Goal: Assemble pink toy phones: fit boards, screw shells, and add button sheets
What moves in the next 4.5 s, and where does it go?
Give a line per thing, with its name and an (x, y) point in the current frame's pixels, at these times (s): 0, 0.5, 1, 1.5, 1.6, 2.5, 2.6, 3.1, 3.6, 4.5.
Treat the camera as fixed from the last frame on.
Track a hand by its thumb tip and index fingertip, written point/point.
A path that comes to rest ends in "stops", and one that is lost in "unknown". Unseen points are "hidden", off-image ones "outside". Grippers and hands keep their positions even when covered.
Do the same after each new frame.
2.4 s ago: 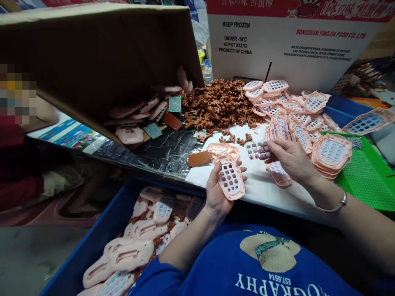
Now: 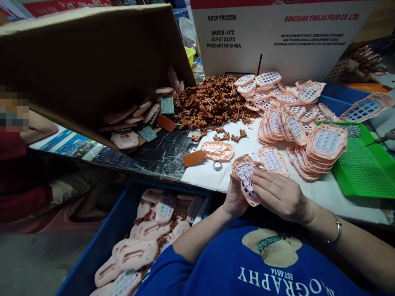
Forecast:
pink toy phone front shell: (247, 179) (239, 174) (235, 174) (249, 175) (249, 174) (244, 169) stops
white button sheet: (246, 177) (238, 172) (235, 172) (248, 174) (248, 172) (243, 168) stops
left hand: (232, 175)/(257, 166) (219, 162)/(245, 157) (217, 163)/(246, 158) (231, 159)/(249, 157) (233, 156)/(252, 156) (226, 161)/(251, 154) (226, 162)/(250, 153) (227, 167)/(247, 151) (222, 163)/(248, 153) (222, 162)/(250, 154)
right hand: (258, 195)/(251, 190) (253, 129)/(252, 135) (232, 121)/(234, 118) (260, 168)/(256, 165) (264, 165)/(259, 162) (261, 174)/(255, 171) (261, 175)/(255, 172) (256, 176)/(254, 173) (262, 182)/(257, 178) (262, 187)/(255, 182)

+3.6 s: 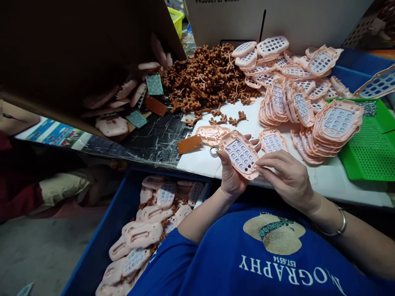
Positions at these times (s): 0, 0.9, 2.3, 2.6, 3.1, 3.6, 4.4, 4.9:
pink toy phone front shell: (241, 155) (242, 157) (219, 156) (209, 157) (204, 156) (201, 161) (189, 166) (191, 166)
white button sheet: (240, 154) (241, 155) (219, 155) (208, 156) (204, 156) (201, 160) (188, 166) (190, 165)
left hand: (217, 149)/(247, 137) (217, 148)/(249, 138) (191, 147)/(221, 135) (178, 149)/(209, 136) (174, 149)/(205, 137) (168, 154)/(199, 139) (152, 163)/(182, 144) (156, 159)/(186, 142)
right hand: (261, 169)/(256, 165) (262, 174)/(254, 169) (256, 113)/(251, 117) (244, 117)/(241, 121) (237, 119)/(235, 120) (243, 100)/(240, 100) (243, 94)/(238, 93) (245, 103)/(242, 102)

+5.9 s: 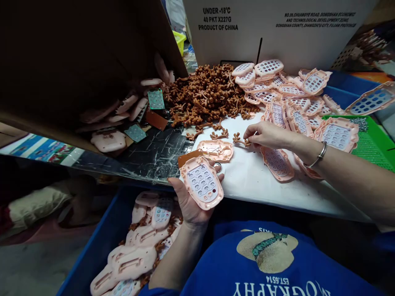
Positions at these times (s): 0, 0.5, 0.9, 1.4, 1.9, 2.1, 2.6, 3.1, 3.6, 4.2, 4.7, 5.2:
pink toy phone front shell: (202, 183) (196, 183) (200, 181) (196, 183) (196, 181) (197, 182) (197, 180) (205, 182) (208, 183) (230, 181) (228, 179) (230, 178)
white button sheet: (201, 182) (196, 182) (199, 180) (196, 182) (196, 181) (196, 181) (196, 179) (204, 181) (208, 182) (229, 180) (227, 178) (229, 177)
pink front shell with buttons: (277, 163) (277, 163) (277, 163) (277, 163) (277, 163) (277, 163) (277, 163) (277, 163) (277, 163) (279, 160) (278, 184) (285, 180)
pink back shell with wired circuit board: (215, 150) (215, 150) (213, 153) (216, 152) (220, 149) (214, 140) (215, 150) stops
brown plastic antler piece: (241, 140) (240, 137) (238, 137) (236, 137) (236, 137) (236, 137) (235, 141) (233, 144) (239, 147) stops
left hand: (165, 177)/(197, 157) (157, 178)/(189, 155) (161, 177)/(194, 156) (158, 177)/(190, 158) (159, 177)/(191, 157) (160, 177)/(189, 155) (160, 176)/(189, 155) (170, 175)/(199, 157) (175, 175)/(206, 158) (208, 168)/(236, 158) (207, 165)/(232, 153) (208, 165)/(234, 154)
right hand: (251, 141)/(245, 142) (247, 143)/(243, 142) (234, 152)/(233, 153) (235, 153)/(237, 155) (238, 148)/(237, 151) (232, 138)/(233, 140) (239, 148)/(235, 142) (240, 153)/(232, 149) (263, 139)/(255, 138) (283, 181)/(279, 180) (303, 209)/(289, 210) (306, 202)/(298, 197)

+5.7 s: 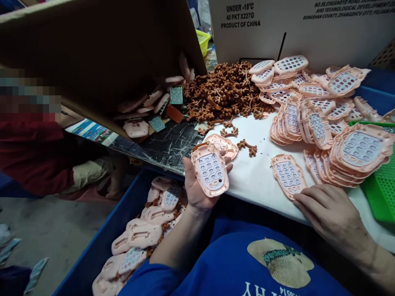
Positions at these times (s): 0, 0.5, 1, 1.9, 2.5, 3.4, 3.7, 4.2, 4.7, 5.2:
pink toy phone front shell: (210, 170) (269, 187) (262, 186) (261, 182) stops
white button sheet: (210, 169) (268, 185) (261, 185) (261, 180) stops
pink back shell with wired circuit board: (222, 146) (222, 146) (222, 146) (200, 111) (202, 121) (235, 162) stops
left hand: (183, 155)/(213, 147) (255, 160)/(278, 162) (248, 170)/(254, 160) (187, 109)/(187, 109) (188, 118)/(188, 117) (259, 116)/(266, 116) (247, 118)/(250, 121) (227, 105)/(233, 107) (236, 102)/(244, 98) (260, 145)/(264, 141)
right hand: (298, 201)/(296, 197) (289, 215)/(276, 211) (289, 214)/(272, 210) (286, 207)/(272, 204) (284, 206)/(272, 202) (280, 200)/(272, 198) (281, 196)/(273, 199) (279, 202)/(272, 199) (283, 201)/(272, 199) (280, 198)/(274, 200)

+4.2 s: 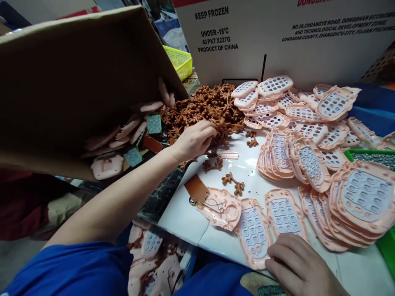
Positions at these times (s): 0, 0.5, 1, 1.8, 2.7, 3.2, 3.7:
pink toy phone front shell: (254, 232) (254, 232) (254, 232) (255, 254) (229, 231) (274, 275) (242, 208)
white button sheet: (253, 229) (253, 229) (253, 229) (254, 251) (228, 228) hidden hidden
pink back shell with wired circuit board: (220, 208) (220, 208) (220, 208) (214, 199) (211, 193) stops
left hand: (210, 137)/(216, 139) (219, 134)/(228, 128) (248, 191)/(253, 182) (223, 212)/(234, 202) (236, 235)/(235, 211) (268, 286)/outside (259, 238)/(253, 209)
right hand: (276, 270)/(268, 263) (281, 276)/(267, 266) (277, 267)/(270, 267) outside outside/(248, 290) unknown

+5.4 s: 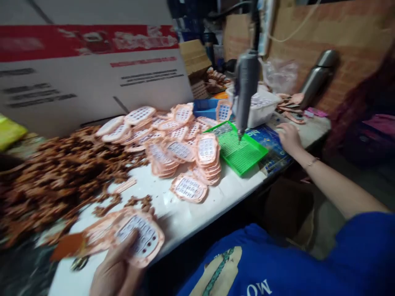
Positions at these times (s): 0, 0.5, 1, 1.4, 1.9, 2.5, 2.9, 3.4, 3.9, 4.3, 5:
pink toy phone front shell: (139, 237) (152, 239) outside (157, 238) (165, 228) (164, 222) stops
white button sheet: (138, 235) (152, 236) (78, 295) (156, 235) (165, 225) (164, 220) stops
left hand: (141, 230)/(133, 206) (141, 238)/(141, 215) (70, 293)/(68, 265) (146, 242)/(146, 222) (135, 271)/(148, 239) outside/(68, 284) outside outside outside outside (4, 295)/(4, 289)
right hand: (279, 129)/(276, 127) (217, 219)/(202, 230) (188, 240)/(176, 252) (180, 251)/(159, 271) (187, 232)/(175, 242) (186, 235)/(179, 239) (185, 234)/(177, 238) (185, 235)/(178, 238) (181, 236)/(177, 240) (179, 236)/(178, 240) (181, 233)/(182, 236)

